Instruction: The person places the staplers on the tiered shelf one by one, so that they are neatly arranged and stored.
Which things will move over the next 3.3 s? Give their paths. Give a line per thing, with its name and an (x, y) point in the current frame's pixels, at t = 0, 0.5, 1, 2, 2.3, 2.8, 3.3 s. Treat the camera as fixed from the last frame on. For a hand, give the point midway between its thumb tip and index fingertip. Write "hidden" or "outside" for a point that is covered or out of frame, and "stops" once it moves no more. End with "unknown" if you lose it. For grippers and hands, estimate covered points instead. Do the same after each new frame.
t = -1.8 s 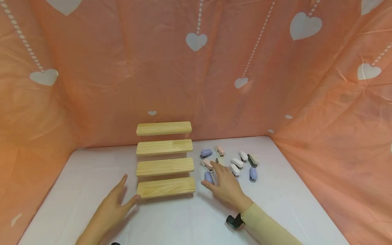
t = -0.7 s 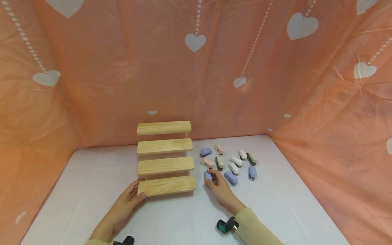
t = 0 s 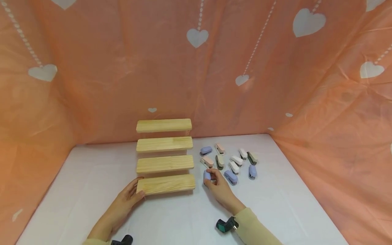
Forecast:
purple mini stapler: (207, 177) (207, 178) (206, 175) (182, 128) (165, 122) (148, 122) (146, 122)
right hand: (203, 176) (203, 178) (203, 173) (179, 126) (161, 119) (141, 118) (140, 119)

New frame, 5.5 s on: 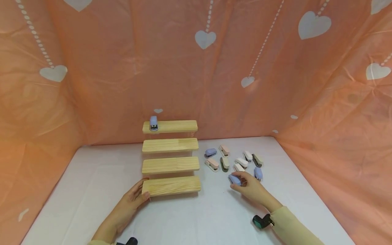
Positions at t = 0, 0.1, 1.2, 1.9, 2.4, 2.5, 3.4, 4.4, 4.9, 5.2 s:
purple mini stapler: (235, 180) (234, 180) (223, 167) (197, 137) (180, 121) (176, 121) stops
right hand: (229, 180) (229, 181) (218, 167) (194, 137) (175, 119) (171, 118) (171, 120) (212, 152) (219, 159) (219, 160)

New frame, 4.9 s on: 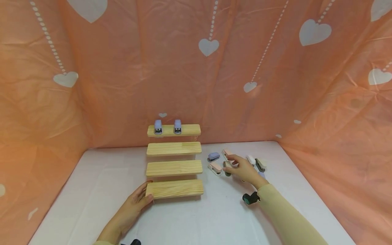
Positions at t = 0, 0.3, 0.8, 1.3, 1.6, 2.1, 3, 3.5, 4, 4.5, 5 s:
beige and olive mini stapler: (227, 167) (228, 167) (227, 167) (228, 168) (228, 165) (220, 147) (198, 124) (196, 125) stops
right hand: (222, 163) (222, 164) (222, 165) (222, 165) (222, 163) (214, 146) (192, 122) (189, 121) (190, 123) (201, 139) (207, 157)

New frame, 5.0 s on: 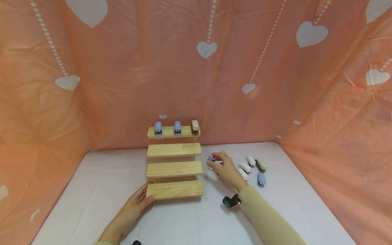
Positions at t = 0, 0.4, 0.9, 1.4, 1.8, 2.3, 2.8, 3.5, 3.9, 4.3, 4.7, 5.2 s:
pink mini stapler: (214, 170) (215, 168) (214, 169) (214, 170) (213, 170) (213, 170) (212, 170) (213, 158) (208, 152) (194, 147) (173, 144) (160, 146)
right hand: (207, 158) (208, 165) (210, 166) (211, 170) (210, 169) (210, 169) (210, 166) (211, 156) (206, 151) (192, 147) (170, 145) (156, 146)

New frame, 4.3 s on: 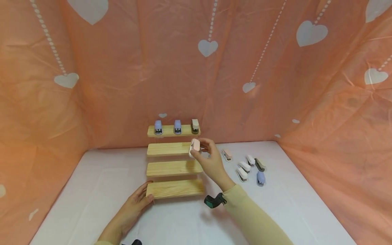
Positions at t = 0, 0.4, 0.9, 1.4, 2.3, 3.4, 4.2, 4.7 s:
pink mini stapler: (195, 146) (174, 143) (161, 145) stops
right hand: (193, 145) (170, 144) (156, 145) (156, 148) (170, 150) (209, 147) (211, 155) (212, 156)

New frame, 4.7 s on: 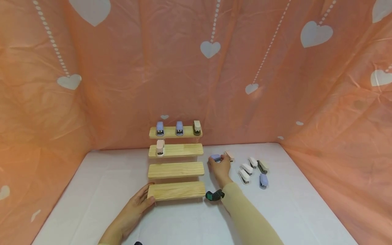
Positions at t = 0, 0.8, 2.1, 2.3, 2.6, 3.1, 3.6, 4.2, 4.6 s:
purple mini stapler: (216, 158) (216, 160) (204, 149) (199, 148) (191, 147) (182, 148) stops
right hand: (214, 157) (214, 159) (202, 149) (196, 147) (188, 147) (178, 149) (177, 151) (177, 147) (180, 148)

